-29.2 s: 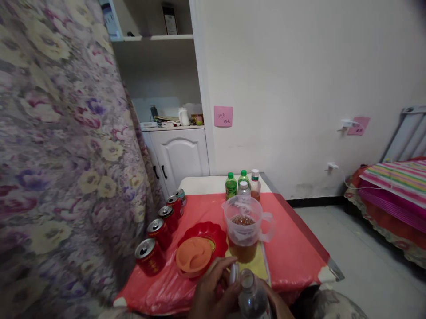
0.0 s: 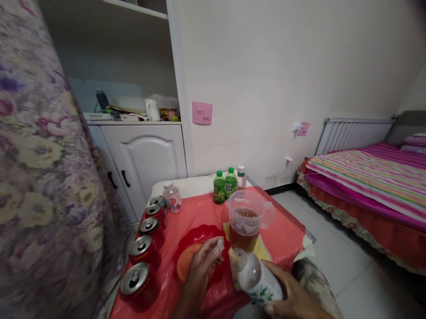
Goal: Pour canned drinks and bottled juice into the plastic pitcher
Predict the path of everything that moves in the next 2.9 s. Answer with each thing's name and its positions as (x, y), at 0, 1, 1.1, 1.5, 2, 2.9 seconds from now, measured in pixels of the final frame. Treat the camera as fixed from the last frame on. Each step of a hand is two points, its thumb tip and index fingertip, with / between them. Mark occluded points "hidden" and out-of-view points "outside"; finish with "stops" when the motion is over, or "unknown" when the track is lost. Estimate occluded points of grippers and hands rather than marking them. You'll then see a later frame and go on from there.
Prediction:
tea bottle with white leaf-print label: (257, 280) (248, 284) (248, 285) (252, 285) (249, 288) (248, 291)
white cap of the tea bottle: (219, 248) (221, 260) (222, 261) (225, 263) (221, 268) (224, 264)
left hand: (221, 249)/(221, 242) (227, 264)/(225, 259) (228, 264)/(225, 261) (231, 267)/(228, 262) (228, 275)/(226, 265) (227, 266)/(224, 252)
right hand: outside/(254, 263) outside/(245, 268) (256, 318)/(246, 268) (264, 315)/(251, 268) outside/(249, 270) outside/(239, 279)

